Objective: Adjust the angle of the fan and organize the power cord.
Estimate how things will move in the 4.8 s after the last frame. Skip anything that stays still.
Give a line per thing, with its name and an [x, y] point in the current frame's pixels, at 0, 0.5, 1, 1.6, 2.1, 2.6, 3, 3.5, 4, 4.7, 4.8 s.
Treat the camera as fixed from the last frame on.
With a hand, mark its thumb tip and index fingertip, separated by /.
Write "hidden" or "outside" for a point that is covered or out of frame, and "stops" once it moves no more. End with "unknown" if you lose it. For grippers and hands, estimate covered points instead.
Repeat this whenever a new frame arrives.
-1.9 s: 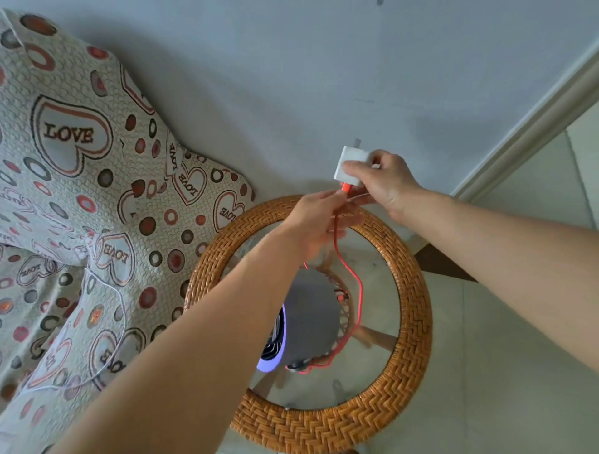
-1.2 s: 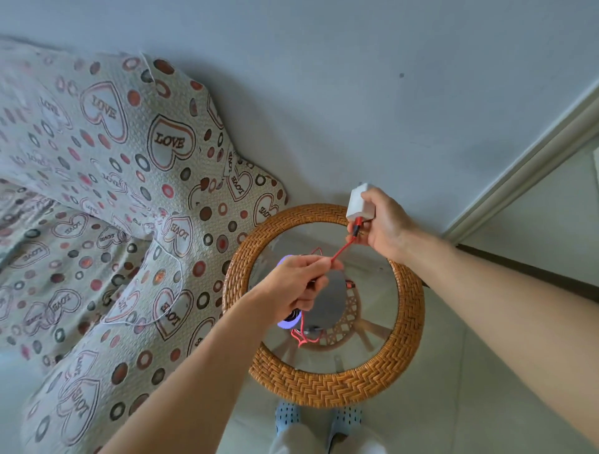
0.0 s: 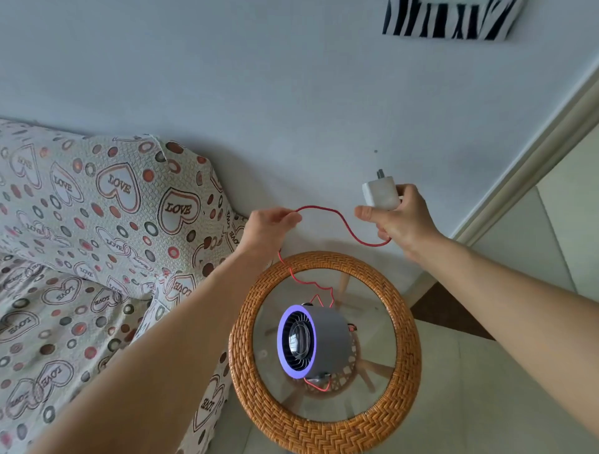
red power cord with white plug adapter: [380, 194] [405, 185] [438, 241] [461, 320] [494, 384] [438, 404] [384, 431] outside outside outside outside
left hand: [300, 212]/[302, 215] [398, 209]/[399, 218] [432, 213]/[439, 231] [494, 213]/[476, 227] [465, 233]/[451, 270] [447, 329]/[438, 335] [398, 334]/[401, 326] [434, 407]/[444, 417] [460, 378]/[441, 347] outside outside
right hand: [355, 207]/[382, 191] [408, 190]/[410, 208] [445, 216]/[455, 223] [464, 232]/[458, 254] [504, 255]/[487, 264] [477, 285]/[464, 289] [472, 273]/[467, 286] [438, 334]/[429, 335] [481, 397]/[469, 404] outside outside

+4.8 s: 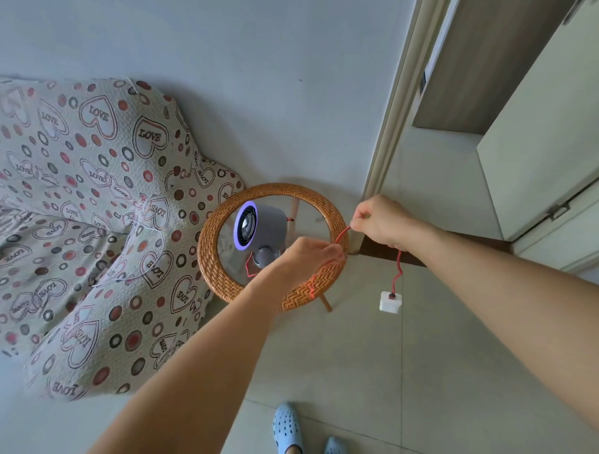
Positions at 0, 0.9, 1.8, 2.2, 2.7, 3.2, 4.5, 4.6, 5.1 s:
red power cord with white plug adapter: [390, 301] [294, 328] [246, 243] [239, 231] [275, 231] [320, 293] [379, 337] [381, 342] [343, 336]
left hand: [344, 246]/[346, 258] [230, 207]/[237, 223] [160, 158]/[158, 171] [199, 113]/[209, 123] [251, 104]/[264, 117] [289, 109]/[302, 118] [291, 266]/[290, 288] [279, 276]/[278, 296] [246, 275]/[248, 292]
right hand: [352, 220]/[354, 228] [251, 195]/[254, 207] [226, 138]/[221, 140] [247, 110]/[245, 121] [281, 102]/[278, 120] [294, 163]/[295, 151] [375, 195]/[380, 204] [381, 198]/[389, 206] [352, 213]/[369, 224]

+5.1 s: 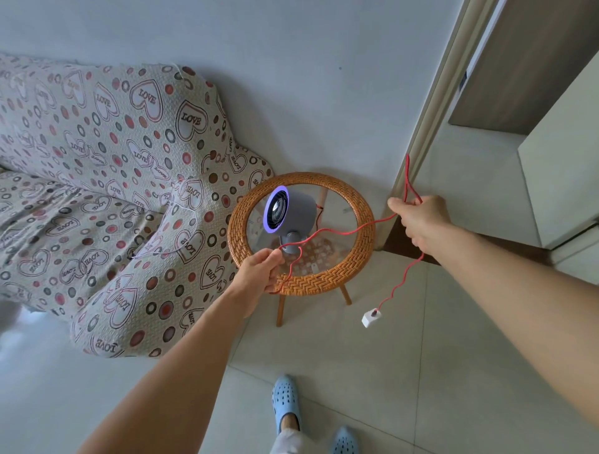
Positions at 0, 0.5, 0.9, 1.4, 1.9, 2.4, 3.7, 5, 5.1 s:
red power cord with white plug adapter: [372, 317] [345, 310] [330, 332] [298, 296] [296, 291] [281, 306] [216, 278] [285, 239] [288, 241]
left hand: [278, 252]/[280, 268] [286, 233]/[295, 239] [314, 235]/[322, 246] [294, 246]/[297, 262] [278, 247]/[281, 258] [279, 253]/[283, 258] [231, 280]/[237, 274] [293, 256]/[300, 257] [296, 257]/[305, 260]
right hand: [388, 198]/[406, 210] [340, 192]/[358, 225] [321, 219]/[315, 246] [332, 240]/[322, 240] [310, 244]/[303, 245] [312, 256]/[302, 254] [327, 253]/[324, 261] [289, 242]/[281, 251] [291, 245]/[283, 254]

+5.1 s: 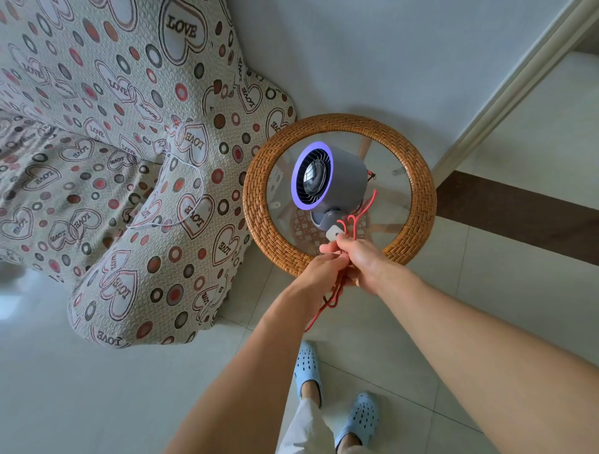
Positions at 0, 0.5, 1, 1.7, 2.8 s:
red power cord with white plug adapter: [335, 233] [358, 246] [347, 232] [343, 224] [344, 230]
left hand: [346, 257]/[357, 259] [346, 261]/[344, 269] [327, 282]/[331, 280] [313, 237]/[316, 232] [312, 239]/[309, 233]
right hand: [336, 236]/[327, 251] [350, 263]/[354, 258] [352, 261]/[349, 257] [339, 234]/[339, 231] [348, 241]/[349, 243]

